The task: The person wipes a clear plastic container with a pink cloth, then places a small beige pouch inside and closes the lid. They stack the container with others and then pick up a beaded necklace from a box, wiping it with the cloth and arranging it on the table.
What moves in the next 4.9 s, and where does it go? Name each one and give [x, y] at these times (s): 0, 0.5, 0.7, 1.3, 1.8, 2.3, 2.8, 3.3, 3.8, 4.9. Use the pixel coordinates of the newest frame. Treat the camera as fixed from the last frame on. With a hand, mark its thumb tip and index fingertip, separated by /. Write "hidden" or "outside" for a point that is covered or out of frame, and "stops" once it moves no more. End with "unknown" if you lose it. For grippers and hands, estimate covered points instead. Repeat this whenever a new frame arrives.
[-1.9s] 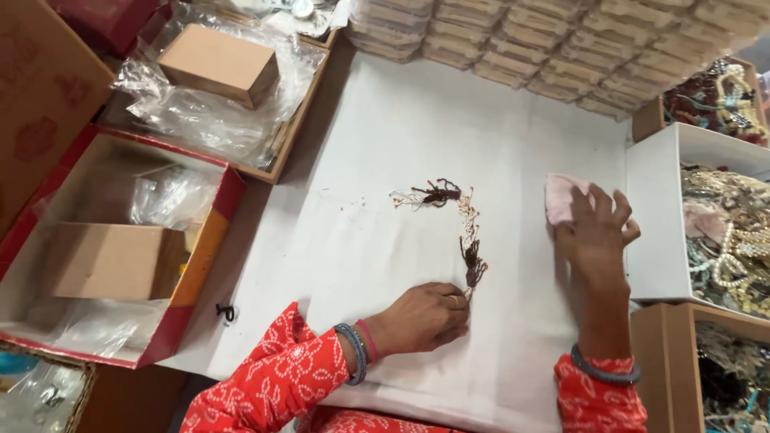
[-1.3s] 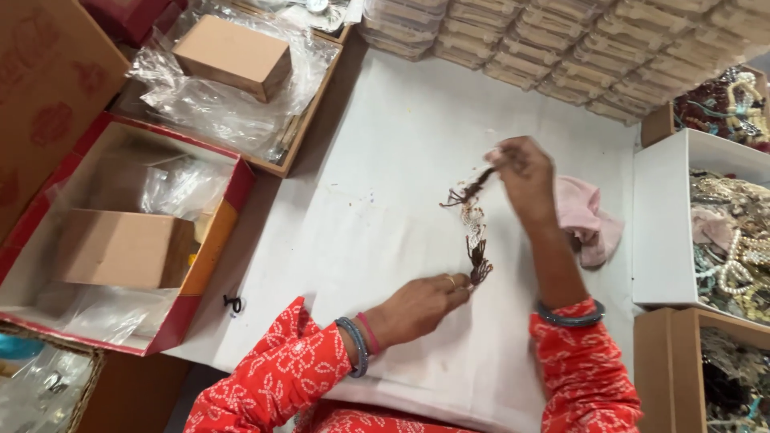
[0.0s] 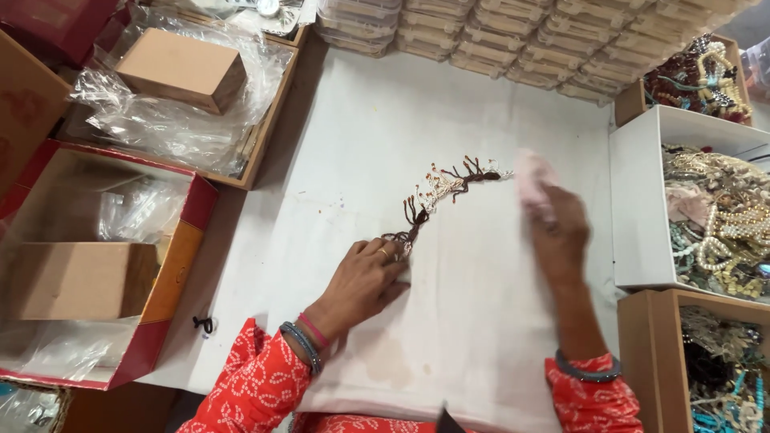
brown and white beaded tassel necklace: [438, 189] [450, 204] [441, 218] [456, 202] [448, 214] [449, 212] [448, 213] [446, 223] [446, 222] [451, 212]
pink cloth: [534, 184] [519, 163] [463, 192] [419, 220] [551, 179] [563, 183] [581, 211] stops
left hand: [405, 285]/[403, 265] [387, 271]/[388, 269] [382, 260]/[379, 248] [381, 258]/[375, 223] [372, 256]/[363, 204] [359, 251]/[359, 205] [352, 249]/[356, 203] [361, 248]/[363, 216] [359, 252]/[367, 232] [349, 220]/[349, 232]
right hand: [526, 211]/[532, 191] [530, 189]/[522, 168] [475, 214]/[468, 196] [447, 244]/[425, 228] [544, 213]/[536, 185] [560, 211]/[553, 193] [481, 217]/[473, 201] [533, 215]/[525, 189] [513, 202]/[510, 189] [570, 193]/[567, 187]

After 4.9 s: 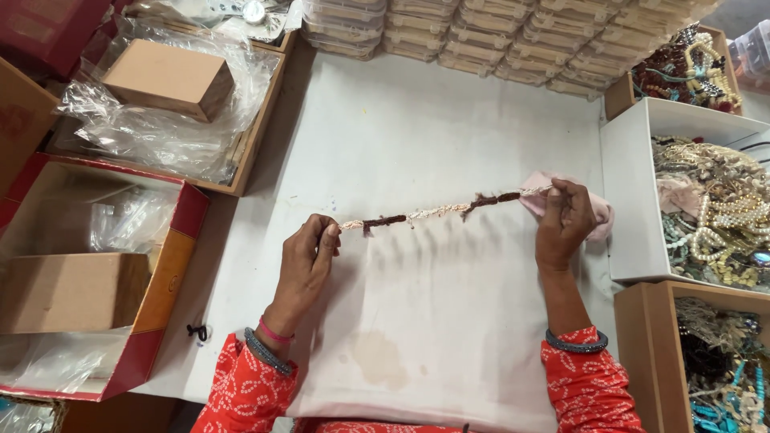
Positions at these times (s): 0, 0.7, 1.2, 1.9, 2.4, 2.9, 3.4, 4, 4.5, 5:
brown and white beaded tassel necklace: [438, 212] [428, 229] [422, 231] [418, 230] [423, 227] [433, 219] [424, 200] [413, 219] [413, 221] [452, 214]
pink cloth: [575, 207] [575, 207] [575, 207] [575, 207] [575, 207] [575, 207] [575, 207] [540, 198] [552, 192] [378, 220]
left hand: [335, 224]/[336, 235] [349, 241]/[345, 239] [349, 242]/[343, 240] [346, 240]/[340, 241] [343, 236]/[336, 236] [341, 234]/[335, 237] [341, 225]/[339, 223] [330, 248]/[331, 241] stops
right hand: [557, 189]/[554, 183] [525, 208]/[519, 205] [437, 240]/[441, 236] [445, 229]/[436, 211] [461, 225]/[463, 218] [483, 210]/[484, 205] [476, 191]/[476, 180] [524, 214]/[544, 187] [559, 208]/[554, 188] [367, 251]/[354, 223]

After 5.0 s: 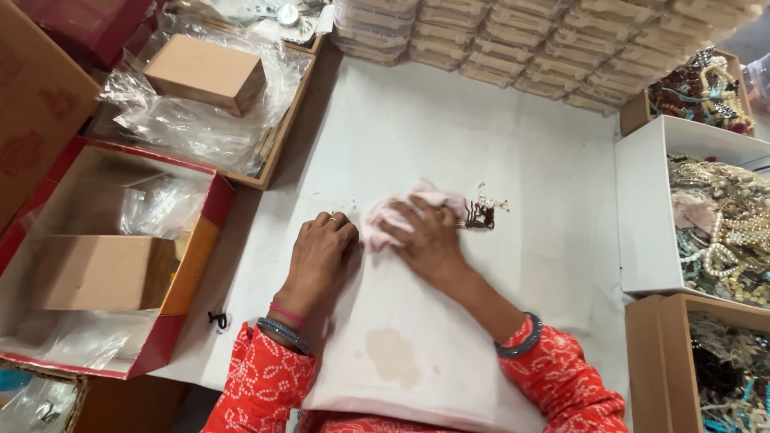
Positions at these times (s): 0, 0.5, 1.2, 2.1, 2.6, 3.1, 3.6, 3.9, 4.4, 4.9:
brown and white beaded tassel necklace: [476, 215] [441, 216] [427, 218] [443, 218] [445, 217] [446, 216] [483, 239] [446, 213] [432, 210] [432, 207]
pink cloth: [409, 216] [534, 200] [478, 201] [510, 192] [598, 200] [598, 200] [598, 200] [598, 200] [598, 200] [573, 194]
left hand: [357, 245]/[354, 240] [358, 246]/[355, 240] [359, 246]/[356, 238] [359, 247]/[359, 239] [357, 248]/[356, 239] [354, 249]/[355, 238] [380, 251]/[385, 245] [357, 234]/[356, 228] [343, 228]/[337, 222] [343, 226]/[340, 222]
right hand: [389, 248]/[378, 220] [528, 213]/[522, 194] [467, 223]/[463, 206] [503, 218]/[499, 202] [534, 218]/[532, 199] [526, 214]/[529, 207] [608, 198]/[609, 190] [540, 172]/[534, 169] [508, 153]/[504, 144] [549, 213]/[574, 192]

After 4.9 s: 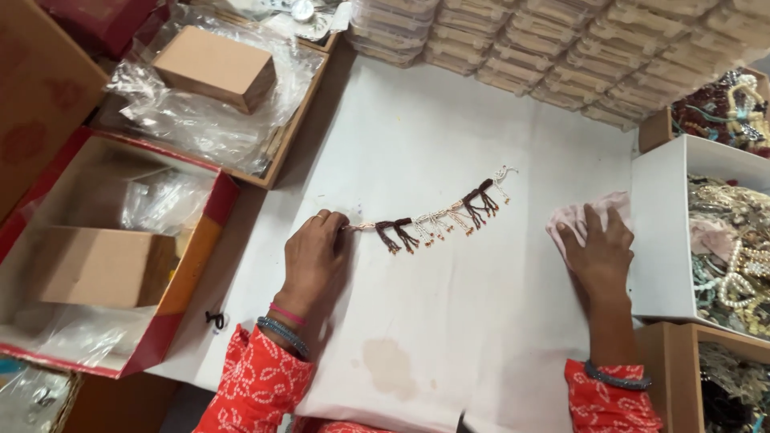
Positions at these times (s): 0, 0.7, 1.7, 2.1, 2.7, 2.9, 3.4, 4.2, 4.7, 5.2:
brown and white beaded tassel necklace: [438, 219] [431, 224] [437, 220] [467, 215] [432, 223] [450, 218] stops
pink cloth: [586, 218] [454, 232] [510, 212] [406, 222] [456, 213] [386, 229] [396, 228] [498, 215] [554, 209] [379, 219]
right hand: [557, 231]/[585, 211] [470, 226]/[471, 213] [523, 207]/[527, 189] [388, 244]/[381, 222] [459, 217]/[461, 196] [370, 251]/[360, 229] [376, 254]/[368, 230] [501, 210]/[499, 191] [561, 204]/[569, 185] [358, 240]/[350, 221]

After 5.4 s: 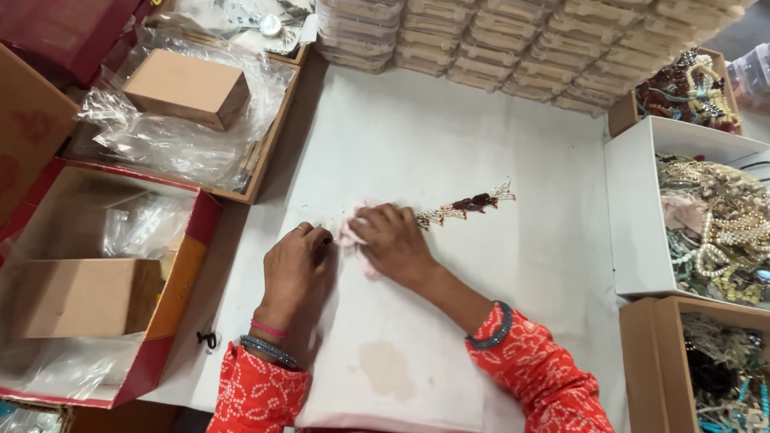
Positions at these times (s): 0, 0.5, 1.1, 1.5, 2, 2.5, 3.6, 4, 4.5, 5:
brown and white beaded tassel necklace: [436, 216] [431, 219] [432, 219] [430, 219] [430, 219] [431, 223] [435, 230] [451, 235] [471, 239] [468, 242]
pink cloth: [361, 233] [500, 200] [598, 217] stops
left hand: [330, 249]/[326, 240] [331, 247]/[324, 245] [331, 244]/[324, 241] [331, 233]/[325, 229] [329, 232]/[329, 224] [325, 230]/[326, 222] [323, 223]/[316, 206] [426, 217]/[434, 205] [456, 230]/[465, 216] [463, 242]/[469, 240]
right hand: [358, 247]/[352, 226] [505, 198]/[505, 177] [516, 205]/[507, 191] [531, 190]/[530, 186] [544, 190]/[545, 184] [562, 198]/[562, 189] [569, 188]/[583, 178] [537, 218]/[546, 204] [480, 247]/[483, 238] [477, 249]/[477, 235]

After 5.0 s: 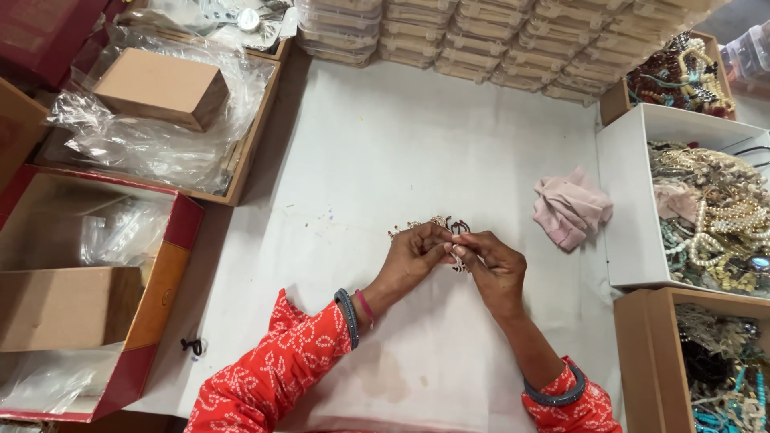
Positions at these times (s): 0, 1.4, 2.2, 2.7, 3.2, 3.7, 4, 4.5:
left hand: [449, 243]/[455, 240] [450, 243]/[456, 224] [443, 251]/[451, 233] [444, 243]/[459, 237] [436, 233]/[438, 240] [430, 233]/[435, 216] [432, 241]/[439, 221] [437, 242]/[440, 222]
right hand: [463, 250]/[462, 236] [463, 251]/[460, 232] [467, 251]/[464, 243] [462, 256]/[458, 241] [464, 255]/[462, 244] [478, 251]/[474, 242] [468, 248]/[464, 241] [464, 252]/[460, 249]

